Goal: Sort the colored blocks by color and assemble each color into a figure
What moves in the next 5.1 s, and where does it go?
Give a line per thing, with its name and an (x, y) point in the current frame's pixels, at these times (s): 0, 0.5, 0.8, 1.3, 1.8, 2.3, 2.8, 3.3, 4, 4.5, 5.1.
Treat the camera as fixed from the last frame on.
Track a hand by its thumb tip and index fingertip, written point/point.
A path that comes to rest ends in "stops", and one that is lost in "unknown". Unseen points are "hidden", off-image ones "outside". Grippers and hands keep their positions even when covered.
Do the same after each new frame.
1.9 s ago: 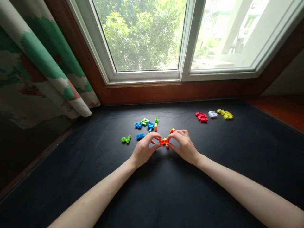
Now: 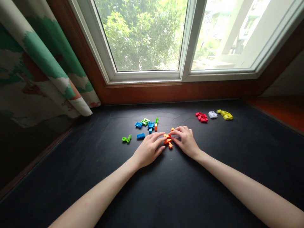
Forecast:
orange T-shaped block: (169, 144) (169, 143) (169, 143) (169, 143) (169, 143) (169, 143) (169, 143) (170, 144) (168, 143) (167, 144) (174, 134)
orange rectangular block: (156, 127) (156, 127) (157, 128) (158, 130) (159, 133) (167, 140) (177, 130) (179, 133) (175, 137) stops
left hand: (164, 147)/(168, 139) (157, 138)/(160, 131) (156, 130)/(159, 128) (157, 134)/(158, 134) (157, 137)/(158, 132) (167, 145)/(163, 135) (165, 146)/(165, 137) (165, 144)/(164, 141) (161, 141)/(165, 134) stops
right hand: (172, 136)/(169, 135) (172, 136)/(168, 134) (173, 135)/(169, 134) (173, 135)/(169, 134) (173, 135)/(169, 134) (169, 140)/(169, 139) (179, 129)/(176, 128) (179, 130)/(176, 130) (174, 136)/(172, 135) (170, 145)/(166, 143) (175, 136)/(170, 134)

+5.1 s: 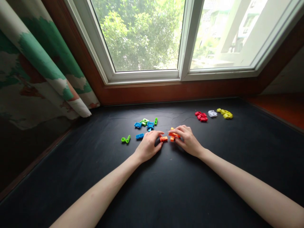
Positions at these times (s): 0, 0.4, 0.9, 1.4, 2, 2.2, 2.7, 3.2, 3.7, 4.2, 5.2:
orange T-shaped block: (174, 134) (169, 138) (168, 142) stops
small orange block: (172, 129) (172, 129) (172, 129) (172, 129) (173, 131) (173, 131) (175, 127) (167, 143) (163, 145) stops
left hand: (160, 142)/(164, 135) (166, 145)/(164, 141) (162, 144)/(164, 141) (161, 143)/(165, 136) (162, 144)/(164, 134) (162, 142)/(164, 135) (161, 139)/(164, 134) (167, 147)/(169, 142) (167, 149)/(164, 145) stops
right hand: (175, 136)/(169, 134) (172, 138)/(172, 138) (171, 146)/(170, 141) (172, 144)/(169, 139) (177, 132)/(175, 131) (177, 130)/(176, 130) (179, 128)/(177, 128) (171, 139)/(170, 140) (176, 133)/(174, 133) (173, 138)/(171, 137) (174, 137)/(171, 135)

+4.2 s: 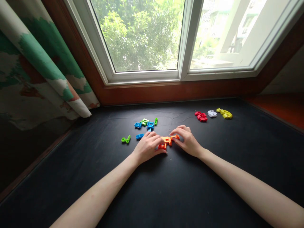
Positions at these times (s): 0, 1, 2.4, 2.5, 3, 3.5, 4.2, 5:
small orange block: (162, 146) (163, 147) (170, 128) (167, 130) (162, 132) (161, 135) stops
orange rectangular block: (175, 137) (175, 137) (175, 137) (175, 137) (175, 137) (175, 137) (175, 135) (166, 143)
left hand: (167, 152)/(162, 145) (166, 150)/(163, 146) (158, 133)/(160, 130) (157, 134)/(161, 130) (158, 138)/(163, 129) (159, 141)/(163, 130) (162, 143)/(164, 131) (162, 146)/(166, 133)
right hand: (173, 138)/(171, 137) (174, 136)/(171, 135) (170, 126)/(167, 127) (165, 128)/(164, 129) (170, 137)/(166, 131) (170, 143)/(167, 136) (177, 136)/(177, 135) (169, 145)/(168, 137)

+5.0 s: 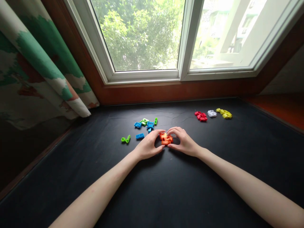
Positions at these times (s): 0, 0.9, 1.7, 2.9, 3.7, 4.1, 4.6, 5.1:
orange block: (164, 138) (164, 139) (164, 139) (182, 136) (198, 131) (207, 128) stops
orange T-shaped block: (169, 138) (168, 139) (168, 139) (186, 136) (202, 131) (211, 127) stops
small orange block: (163, 135) (163, 136) (163, 135) (180, 133) (194, 128) (203, 125) stops
orange rectangular block: (166, 142) (166, 143) (166, 144) (184, 140) (200, 134) (210, 131) stops
left hand: (162, 146)/(166, 133) (163, 144)/(165, 131) (153, 140)/(160, 134) (148, 145)/(155, 143) (148, 145)/(155, 143) (147, 145)/(155, 143) (147, 143)/(154, 142) (142, 138)/(142, 135)
right hand: (169, 145)/(168, 137) (171, 143)/(167, 137) (169, 148)/(166, 133) (185, 142)/(180, 132) unknown

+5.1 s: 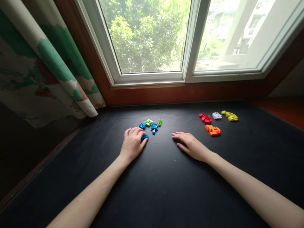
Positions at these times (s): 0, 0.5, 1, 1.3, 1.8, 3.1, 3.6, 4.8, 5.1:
blue rectangular block: (145, 137) (156, 138) (163, 142) (165, 140) (165, 140) (175, 132) stops
left hand: (147, 138)/(146, 135) (155, 139)/(157, 137) (160, 139)/(162, 140) (162, 142)/(162, 138) (161, 142)/(163, 141) (162, 142)/(164, 142) (163, 144)/(166, 146) (157, 136)/(159, 130) (157, 137)/(159, 130)
right hand: (178, 144)/(172, 139) (177, 144)/(171, 138) (165, 144)/(164, 142) (167, 142)/(167, 141) (168, 142)/(166, 139) (179, 132)/(178, 131) (179, 133)/(177, 131) (185, 131)/(180, 128) (186, 132)/(179, 128)

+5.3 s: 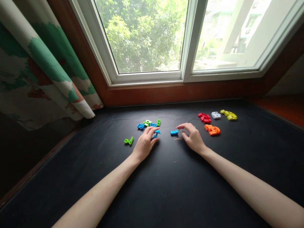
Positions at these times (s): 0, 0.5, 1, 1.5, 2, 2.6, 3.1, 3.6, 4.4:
blue block with peg: (156, 133) (164, 136) (167, 141) stops
left hand: (157, 138)/(160, 129) (163, 142)/(164, 128) (166, 144)/(167, 131) (165, 142)/(165, 134) (166, 142)/(164, 141) (167, 143)/(165, 144) (166, 143)/(165, 137) (166, 142)/(166, 141) (165, 141)/(165, 139)
right hand: (183, 133)/(177, 130) (175, 139)/(171, 139) (171, 141)/(173, 138) (171, 141)/(173, 137) (172, 138)/(171, 138) (170, 145)/(169, 139) stops

